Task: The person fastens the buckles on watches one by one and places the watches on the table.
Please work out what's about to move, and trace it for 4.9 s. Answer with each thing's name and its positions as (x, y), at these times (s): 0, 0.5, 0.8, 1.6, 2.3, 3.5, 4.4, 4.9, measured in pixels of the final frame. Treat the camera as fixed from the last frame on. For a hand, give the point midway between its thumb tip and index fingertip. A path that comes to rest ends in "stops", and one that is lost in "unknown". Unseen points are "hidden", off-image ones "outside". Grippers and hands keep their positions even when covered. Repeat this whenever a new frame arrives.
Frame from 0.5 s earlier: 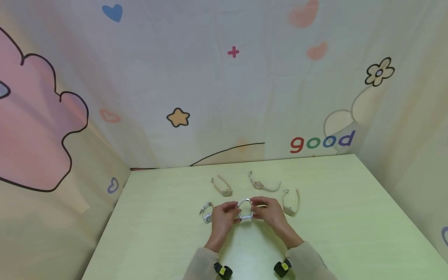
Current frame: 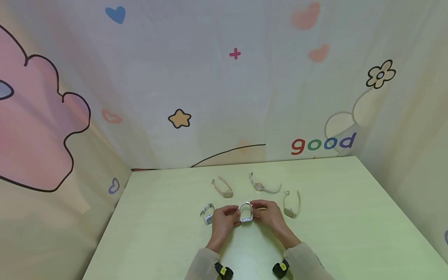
left hand: (241, 206) (243, 205) (244, 205) (241, 201) (252, 194) (280, 191) (284, 195) (285, 198)
right hand: (251, 203) (252, 202) (253, 203) (257, 199) (270, 194) (297, 191) (301, 198) (299, 199)

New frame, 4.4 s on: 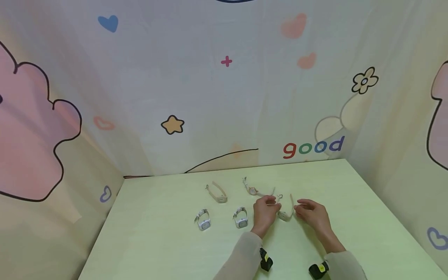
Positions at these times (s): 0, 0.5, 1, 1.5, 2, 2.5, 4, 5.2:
cream strap watch: (286, 211) (286, 211) (285, 211) (285, 211) (285, 211) (287, 211) (277, 197) (258, 199)
left hand: (278, 198) (278, 201) (277, 202) (276, 204) (276, 204) (278, 203) (273, 183) (252, 183)
right hand: (293, 200) (292, 202) (290, 203) (291, 204) (291, 204) (292, 203) (281, 184) (267, 184)

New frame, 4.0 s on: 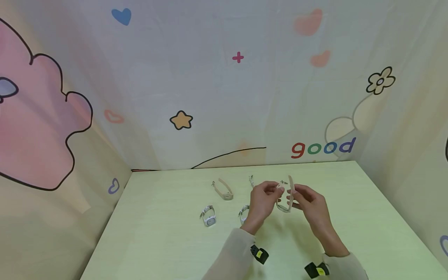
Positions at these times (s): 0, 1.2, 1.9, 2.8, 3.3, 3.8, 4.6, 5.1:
cream strap watch: (285, 198) (265, 199) (254, 201) (251, 203) (249, 204) (248, 205) (247, 207) (244, 206)
left hand: (281, 183) (260, 182) (248, 185) (245, 187) (245, 189) (244, 189) (246, 190) (241, 188)
right hand: (289, 184) (275, 183) (263, 189) (257, 194) (256, 193) (254, 195) (252, 197) (251, 200)

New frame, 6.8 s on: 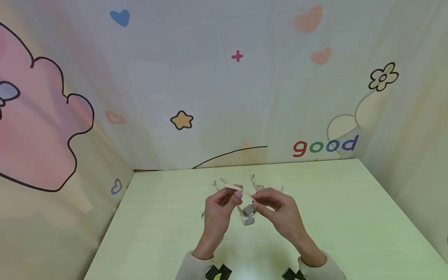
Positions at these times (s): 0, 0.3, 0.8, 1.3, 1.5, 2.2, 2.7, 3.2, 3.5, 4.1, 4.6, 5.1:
cream strap watch: (247, 204) (248, 203) (250, 203) (250, 204) (248, 204) (249, 204) (252, 201) stops
left hand: (244, 188) (247, 191) (250, 194) (250, 194) (250, 194) (253, 193) (254, 196) (255, 195) (255, 194) (254, 194) stops
right hand: (253, 197) (254, 197) (253, 197) (252, 197) (253, 197) (254, 194) (256, 190) (258, 190) (260, 190) (261, 191) (258, 194) (257, 195)

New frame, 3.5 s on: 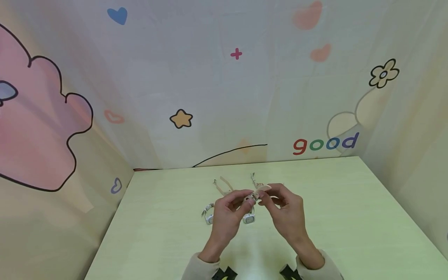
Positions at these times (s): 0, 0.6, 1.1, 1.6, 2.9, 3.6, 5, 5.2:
cream strap watch: (254, 198) (254, 197) (252, 197) (251, 197) (247, 203) (249, 205) (247, 209) (247, 209)
left hand: (255, 193) (254, 192) (253, 191) (252, 191) (255, 195) (253, 197) (247, 200) (248, 201)
right hand: (260, 189) (260, 190) (258, 193) (257, 194) (256, 198) (256, 198) (254, 197) (252, 196)

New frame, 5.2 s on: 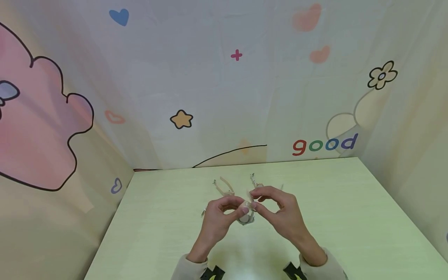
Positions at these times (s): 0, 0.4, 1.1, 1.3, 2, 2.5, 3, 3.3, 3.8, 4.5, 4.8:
left hand: (248, 201) (246, 199) (245, 197) (246, 197) (246, 196) stops

